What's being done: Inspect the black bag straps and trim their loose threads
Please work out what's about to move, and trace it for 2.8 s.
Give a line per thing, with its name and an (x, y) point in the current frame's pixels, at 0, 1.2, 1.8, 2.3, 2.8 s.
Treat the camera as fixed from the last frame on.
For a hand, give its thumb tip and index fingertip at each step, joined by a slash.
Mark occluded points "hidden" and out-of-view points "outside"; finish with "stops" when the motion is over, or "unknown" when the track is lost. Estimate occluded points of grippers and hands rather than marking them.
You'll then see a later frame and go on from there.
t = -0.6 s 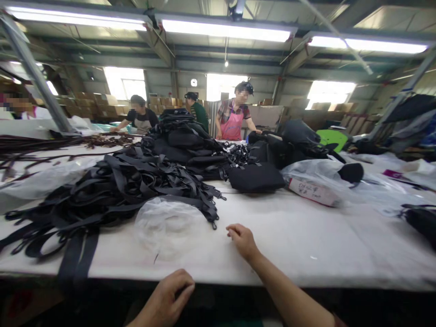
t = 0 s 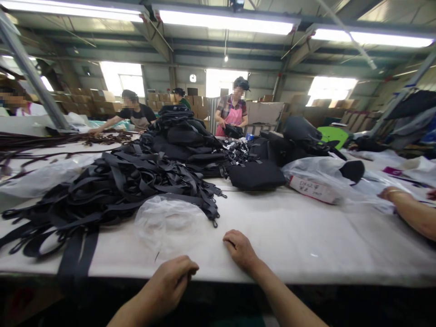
left hand: (186, 274)/(198, 276) (135, 250)/(134, 249) (125, 256)/(134, 248) stops

